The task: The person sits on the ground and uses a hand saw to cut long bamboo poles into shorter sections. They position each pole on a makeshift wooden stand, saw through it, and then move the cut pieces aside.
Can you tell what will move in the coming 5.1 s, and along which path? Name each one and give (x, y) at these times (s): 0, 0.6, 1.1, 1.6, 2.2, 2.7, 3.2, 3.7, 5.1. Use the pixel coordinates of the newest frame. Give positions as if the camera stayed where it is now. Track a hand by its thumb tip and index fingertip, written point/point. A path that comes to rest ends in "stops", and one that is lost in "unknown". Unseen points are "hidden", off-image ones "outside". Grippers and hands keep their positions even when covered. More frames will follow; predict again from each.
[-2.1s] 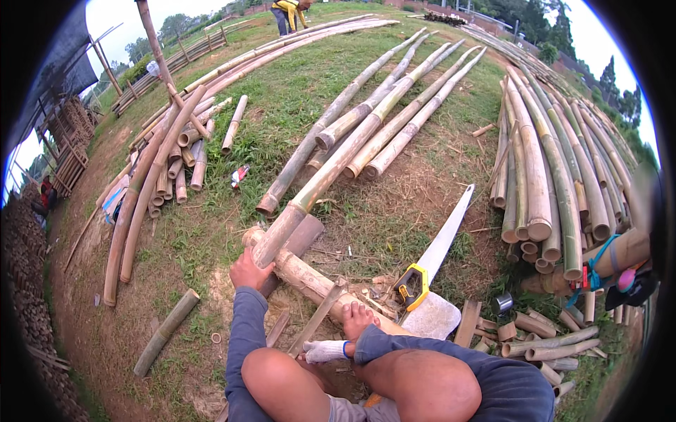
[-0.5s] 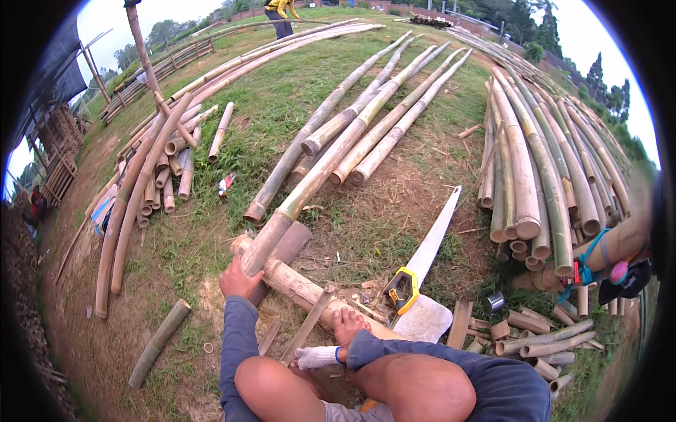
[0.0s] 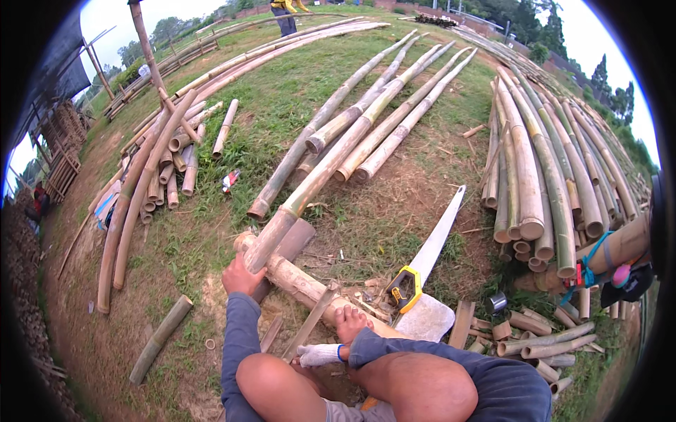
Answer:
long green-tan bamboo pole: (327, 167) (328, 166) (327, 168) (325, 168) (325, 184) (308, 222) (287, 266) (279, 280) (240, 356)
long split bamboo strip: (271, 333) (271, 333) (271, 333) (271, 333) (271, 333) (271, 333) (271, 333) (271, 333) outside
left hand: (264, 270)/(241, 254) (264, 270)/(242, 254) (264, 270)/(242, 255) (264, 270)/(242, 254) (274, 296)/(251, 277) (200, 417)/(174, 396) (267, 330)/(239, 297) (265, 346)/(246, 322) (260, 377)/(240, 373)
right hand: (340, 321)/(341, 312) (339, 320)/(340, 310) (340, 321)/(341, 311) (341, 321)/(342, 310) (345, 319)/(345, 310) (344, 318)/(344, 309) (345, 317)/(345, 307) (348, 315)/(350, 308) (313, 324)/(303, 310)

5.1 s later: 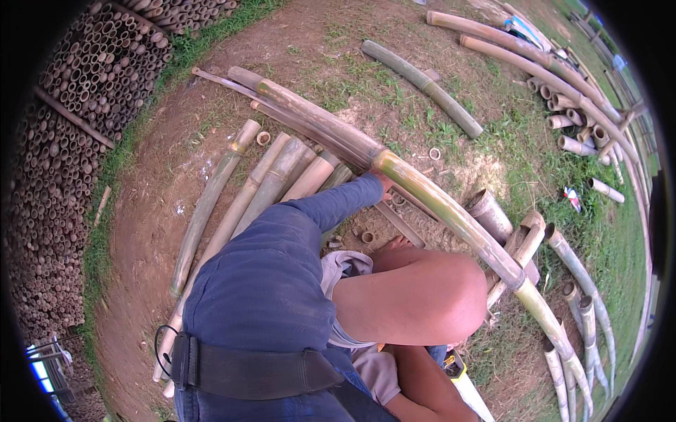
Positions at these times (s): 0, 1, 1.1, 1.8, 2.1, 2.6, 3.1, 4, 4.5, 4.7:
long green-tan bamboo pole: (449, 213) (449, 213) (449, 213) (449, 213) (449, 213) (449, 213) (530, 294) (525, 286) (516, 284) (504, 269)
long split bamboo strip: (327, 140) (347, 180) (348, 182) (493, 241) (498, 240) (499, 252) (500, 249) (455, 204) (459, 213) (435, 190)
hand saw with yellow-black handle: (467, 390) (467, 390) (467, 390) (467, 390) (467, 390) (467, 390) (463, 386) (461, 386) (456, 384) (452, 391)
left hand: (392, 200)/(395, 177) (387, 235)/(404, 219) (392, 230)/(406, 216) (430, 215)/(456, 197) (434, 212)/(460, 196) (456, 240)/(489, 221) (458, 246)/(480, 225) (407, 191)/(433, 171) (414, 200)/(437, 177) (423, 207)/(445, 188)
right hand: (470, 302)/(484, 293) (468, 297)/(473, 276) (472, 303)/(480, 280) (493, 276)/(513, 255) (494, 268)/(518, 254) (529, 313)/(534, 315) (456, 356)/(461, 363) (442, 344)/(452, 354) (434, 346)/(438, 360) (428, 358)/(433, 370)

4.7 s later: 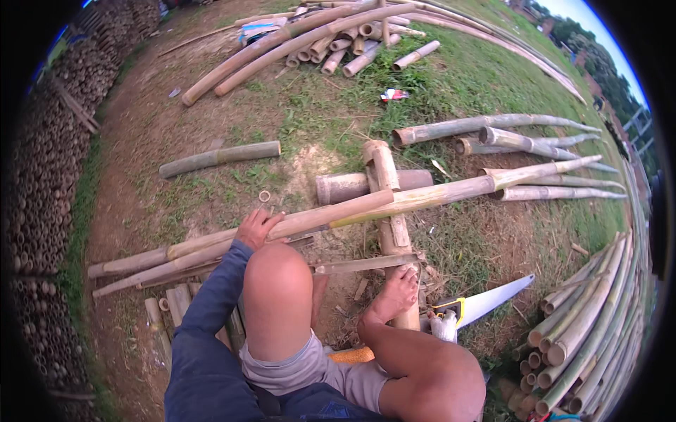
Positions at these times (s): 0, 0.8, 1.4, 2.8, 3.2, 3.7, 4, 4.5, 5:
long green-tan bamboo pole: (380, 209) (330, 230) (327, 222) (410, 204) (417, 199) (388, 207) (382, 206) stops
long split bamboo strip: (248, 238) (150, 301) (170, 274) (309, 225) (312, 224) (293, 224) stops
hand saw with yellow-black handle: (477, 305) hidden hidden (484, 310) (523, 307) (427, 239) (408, 234) (403, 222) (397, 227)
left hand: (284, 242)/(282, 214) (290, 251)/(287, 233) (282, 234)/(276, 211) (289, 238)/(285, 203) (287, 237)/(282, 202) (294, 240)/(283, 208) stops
right hand: (428, 313)/(445, 313) (368, 232)/(354, 208) (347, 212)/(340, 189) (421, 315)/(440, 313) (449, 315)/(463, 316) (398, 284)/(412, 268) (391, 288)/(403, 270) (388, 278)/(395, 260) (385, 290)/(392, 273)

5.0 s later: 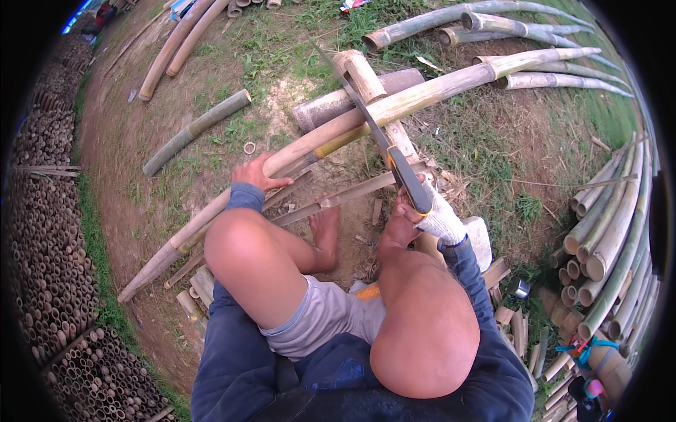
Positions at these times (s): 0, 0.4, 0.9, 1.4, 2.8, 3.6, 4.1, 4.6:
long green-tan bamboo pole: (370, 118) (348, 129) (350, 108) (333, 90) (367, 75) (364, 79) stops
long split bamboo strip: (268, 168) (211, 193) (207, 208) stops
hand saw with yellow-black handle: (380, 139) (411, 133) (408, 134) (364, 109) (347, 85) (369, 133) (342, 87) (351, 90)
left hand: (292, 183)/(270, 156) (283, 154)/(267, 127) (317, 143)/(310, 111) (307, 122)/(297, 96) (327, 107)/(314, 84) stops
right hand: (398, 211)/(401, 190) (430, 208)/(432, 190) (420, 212)/(422, 184) (377, 177)/(385, 157) (362, 124)/(368, 99) (386, 197)/(388, 172) (359, 141)/(365, 114) (369, 146)/(376, 118)

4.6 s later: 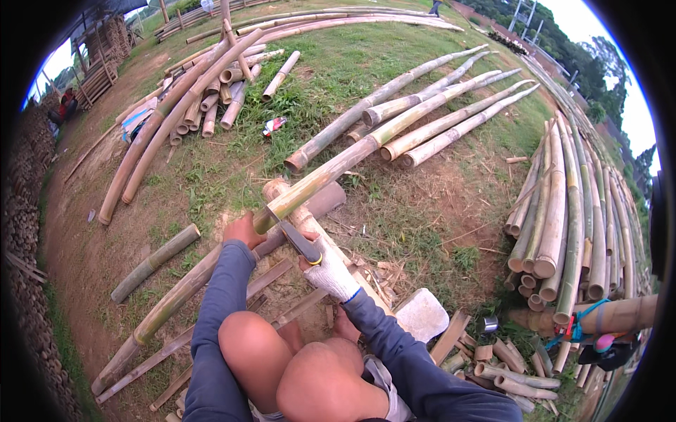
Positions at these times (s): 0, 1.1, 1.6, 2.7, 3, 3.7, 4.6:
long green-tan bamboo pole: (287, 202) (273, 219) stops
hand saw with yellow-black handle: (280, 222) (300, 254) (337, 293) (325, 279) (279, 228) (268, 213) (326, 283)
right hand: (304, 265)/(305, 240) (328, 297)/(328, 272) (364, 341)/(368, 316) (355, 325)/(356, 300) (312, 274)/(309, 251) (292, 249)/(290, 227) (356, 327)/(356, 303)

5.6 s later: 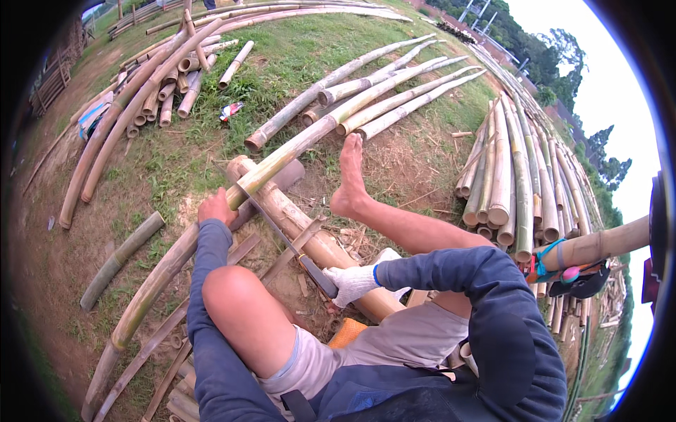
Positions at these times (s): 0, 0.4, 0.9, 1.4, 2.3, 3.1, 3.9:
hand saw with yellow-black handle: (289, 245) (292, 241) (242, 187) (281, 224) (277, 222) (303, 246) (250, 195)
right hand: (330, 313)/(324, 285) (324, 294)/(329, 279) (267, 216)/(269, 199) (309, 254)/(307, 236) (308, 258)/(305, 241) (336, 281)/(333, 262) (274, 227)/(274, 212)

